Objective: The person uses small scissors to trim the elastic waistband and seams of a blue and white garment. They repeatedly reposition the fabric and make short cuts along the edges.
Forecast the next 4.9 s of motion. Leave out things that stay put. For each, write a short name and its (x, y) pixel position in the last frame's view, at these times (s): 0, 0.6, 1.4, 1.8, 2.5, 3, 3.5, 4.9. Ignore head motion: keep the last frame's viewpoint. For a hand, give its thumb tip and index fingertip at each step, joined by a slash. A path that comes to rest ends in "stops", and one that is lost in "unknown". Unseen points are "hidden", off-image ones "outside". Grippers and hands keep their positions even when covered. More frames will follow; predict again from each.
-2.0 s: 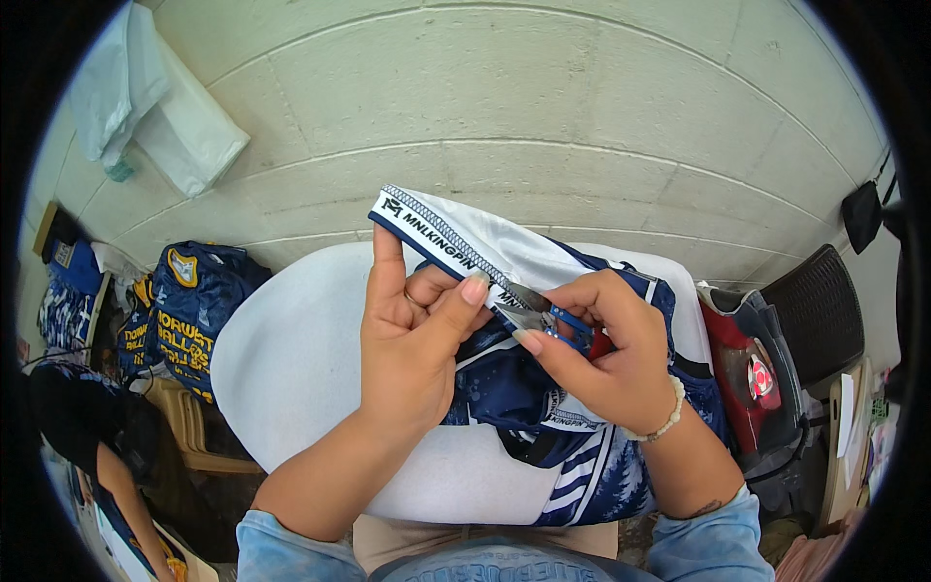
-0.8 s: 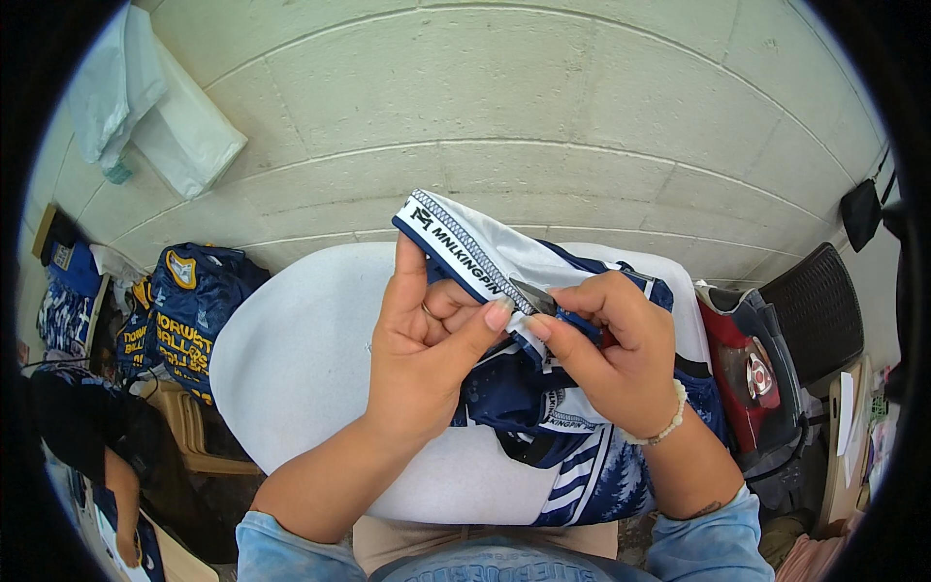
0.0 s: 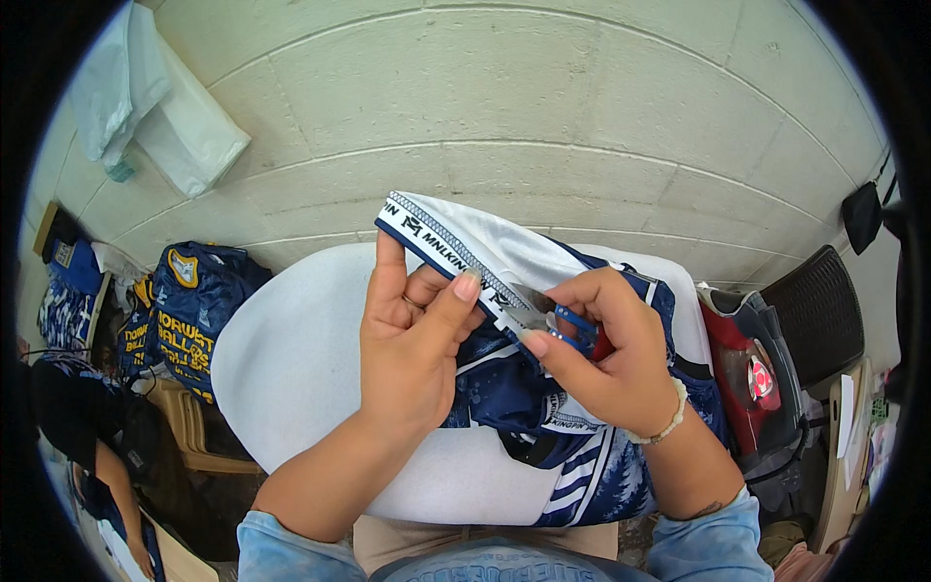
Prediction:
small blue and red thread snips: (561, 322) (562, 327) (561, 325) (573, 308) (522, 439) (551, 464) (657, 247) (668, 242)
navy jersey with lettered white band: (524, 338) (528, 339) (538, 339) (539, 338) (546, 329) (542, 352) (522, 361) (529, 362)
left hand: (467, 278)/(405, 212) (479, 294)/(416, 215) (492, 307)/(432, 220) (496, 307)/(437, 219) (486, 277)/(488, 265) (454, 260)/(463, 232) (392, 226)/(422, 234) (386, 232)/(420, 233)
right hand: (527, 341)/(556, 311) (528, 350)/(557, 313) (531, 348)/(551, 313) (544, 331)/(561, 295) (531, 443)/(513, 430) (547, 502)/(535, 473) (608, 259)/(614, 260) (630, 233)/(618, 243)

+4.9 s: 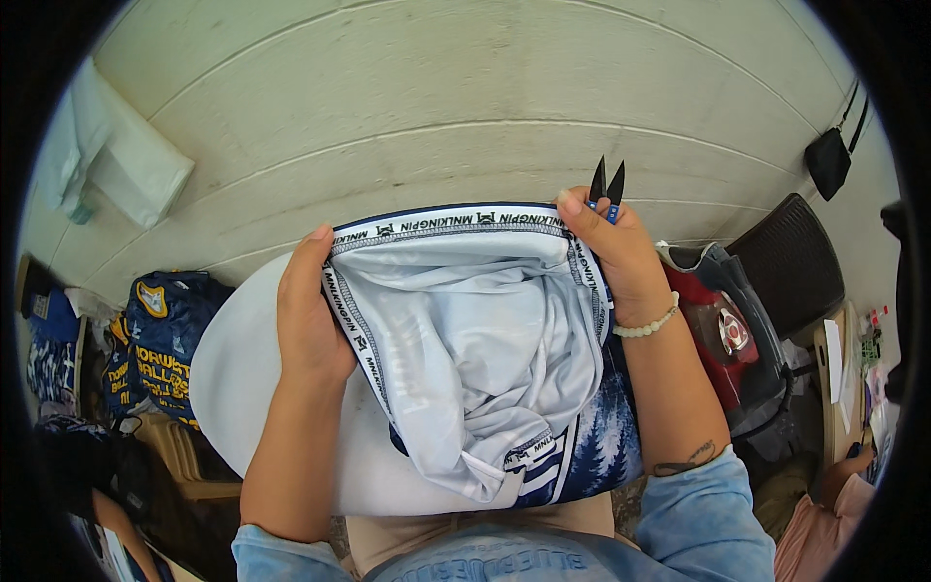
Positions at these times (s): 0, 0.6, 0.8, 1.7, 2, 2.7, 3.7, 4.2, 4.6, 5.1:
small blue and red thread snips: (605, 201) (618, 202) (617, 203) (572, 205) (567, 204) (569, 212) (697, 130) (650, 107) (610, 93) (516, 224)
navy jersey with lettered white band: (473, 342) (483, 353) (489, 355) (372, 325) (379, 330) (367, 352) (367, 373) (344, 389) stops
navy jersey with forest print: (599, 434) (599, 434) (599, 434) (599, 434) (599, 434) (599, 434) (588, 414) (318, 331) (414, 417) (443, 392)
left hand: (318, 233)/(350, 229) (380, 248)/(367, 211) (487, 386)/(498, 326) (415, 246)/(393, 225) (431, 271)/(409, 259) (369, 283)/(357, 285) (389, 267)/(390, 238) (344, 211)/(261, 179) (367, 235)/(354, 201) (370, 258)/(357, 202)
right hand: (561, 197)/(553, 210) (610, 167)/(581, 177) (618, 168)/(591, 178) (556, 210)/(556, 216) (552, 215)/(551, 219) (551, 222)/(539, 214) (645, 138)/(665, 130) unknown

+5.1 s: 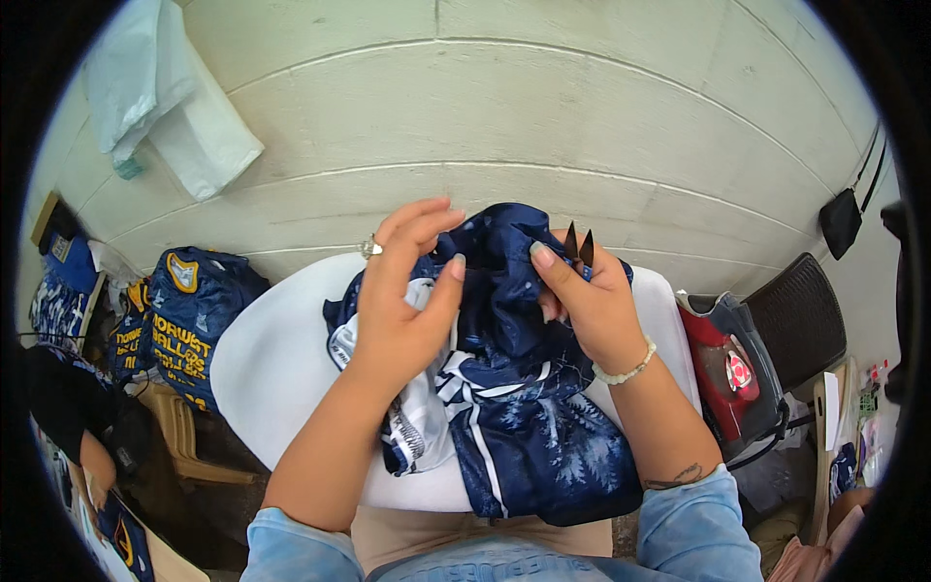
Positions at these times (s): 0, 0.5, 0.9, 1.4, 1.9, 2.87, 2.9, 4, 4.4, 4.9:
small blue and red thread snips: (579, 256) (558, 275) (566, 277) (560, 309) (557, 280) (536, 310) (536, 310) (562, 253) (573, 278) (558, 307)
left hand: (455, 265)/(457, 216) (480, 282)/(489, 256) (473, 274)/(477, 288) (480, 285)/(474, 307) (470, 270)/(472, 298) (465, 272)/(469, 300) (465, 272)/(469, 300) (502, 310)/(493, 326) (459, 269)/(450, 291) (403, 237)/(412, 225)
right hand: (534, 254)/(529, 259) (511, 293)/(526, 248) (520, 281)/(529, 253) (504, 314)/(510, 298) (536, 296)/(547, 265) (514, 333)/(524, 301) (514, 333)/(524, 301) (551, 284)/(541, 230) (545, 300)/(557, 277) (542, 321)/(522, 301)

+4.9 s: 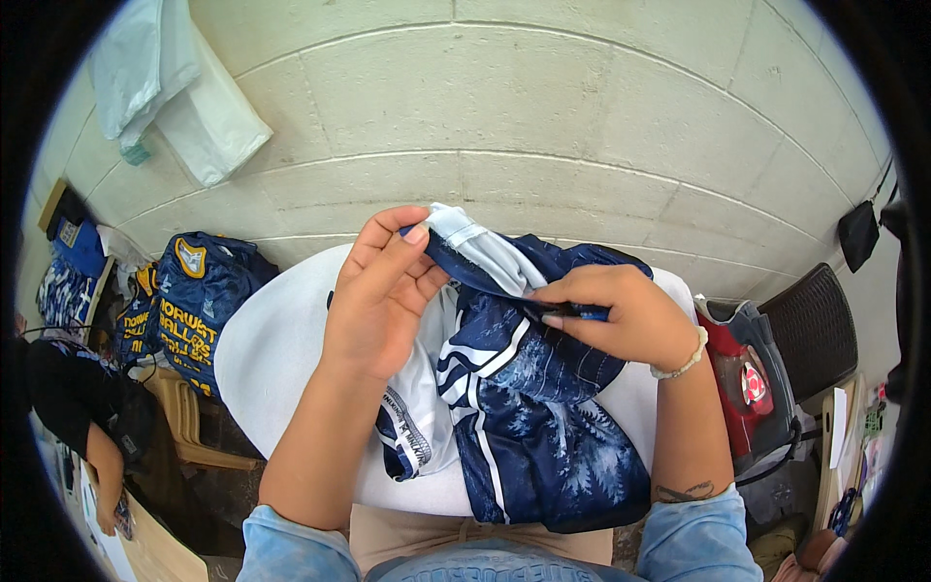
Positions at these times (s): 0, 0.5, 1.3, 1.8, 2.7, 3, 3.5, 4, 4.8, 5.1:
small blue and red thread snips: (575, 310) (576, 280) (553, 296) (549, 296) (552, 295) (554, 296) (572, 248) (547, 323) (539, 297) (538, 297)
left hand: (411, 229)/(422, 216) (465, 261)/(458, 211) (482, 276)/(475, 222) (486, 284)/(475, 223) (494, 296)/(483, 226) (493, 296)/(485, 229) (451, 257)/(455, 214) (432, 244)/(430, 192) (479, 285)/(454, 202) (481, 284)/(455, 201)
right hand: (557, 323)/(538, 302) (544, 294)/(562, 259) (520, 319)/(543, 278) (519, 319)/(542, 280) (521, 316)/(543, 281) (524, 308)/(549, 287) (558, 268)/(567, 237) (540, 331)/(540, 308) (512, 322)/(539, 285) (512, 319)/(538, 285)

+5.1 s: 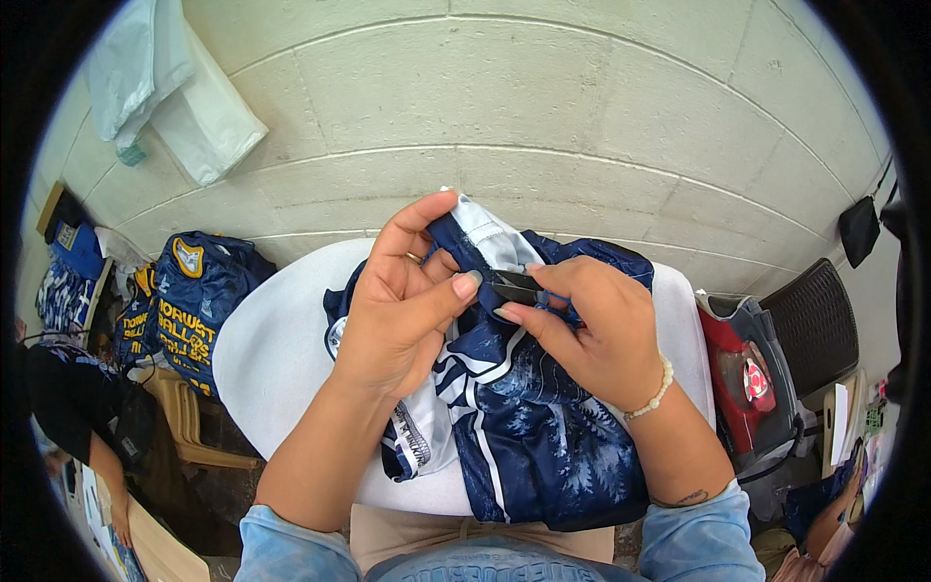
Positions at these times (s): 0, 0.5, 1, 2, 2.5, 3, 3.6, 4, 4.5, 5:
small blue and red thread snips: (537, 294) (532, 293) (540, 290) (536, 294) (558, 285) (578, 277) (531, 313) (543, 319) (547, 254) (535, 290)
left hand: (478, 281)/(451, 196) (478, 281)/(452, 199) (474, 280)/(448, 198) (476, 280)/(453, 201) (458, 252)/(435, 194) (501, 293)/(499, 288) (402, 230)/(416, 227) (448, 247)/(450, 209) (449, 246)/(472, 233) (464, 263)/(464, 222)
right hand: (511, 317)/(537, 282) (513, 319)/(536, 283) (510, 315)/(536, 269) (508, 320)/(535, 279) (538, 293)/(544, 264) (548, 272)/(562, 256) (527, 317)/(528, 294) (518, 328)/(520, 299) (531, 277)/(545, 252) (508, 321)/(532, 272)

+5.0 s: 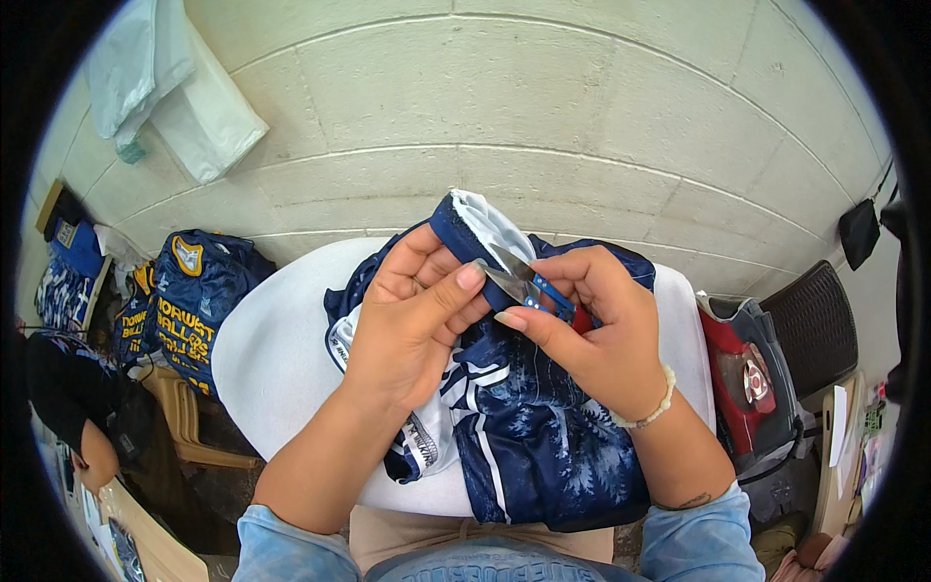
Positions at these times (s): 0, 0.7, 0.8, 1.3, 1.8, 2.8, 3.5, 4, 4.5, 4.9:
small blue and red thread snips: (538, 291) (539, 293) (539, 293) (539, 293) (561, 242) (563, 284) (537, 288) stops
left hand: (468, 264)/(467, 222) (481, 275)/(474, 225) (483, 276)/(476, 226) (481, 277)/(478, 229) (475, 266)/(471, 211) (479, 268)/(418, 193) (474, 271)/(401, 194) (480, 274)/(408, 197) stops
right hand: (511, 322)/(535, 273) (510, 325)/(541, 282) (510, 325)/(543, 283) (516, 316)/(543, 286) (544, 272)/(553, 248) (535, 303)/(551, 246) (514, 323)/(526, 275) (515, 321)/(534, 276) (517, 315)/(536, 281) (517, 309)/(534, 279)

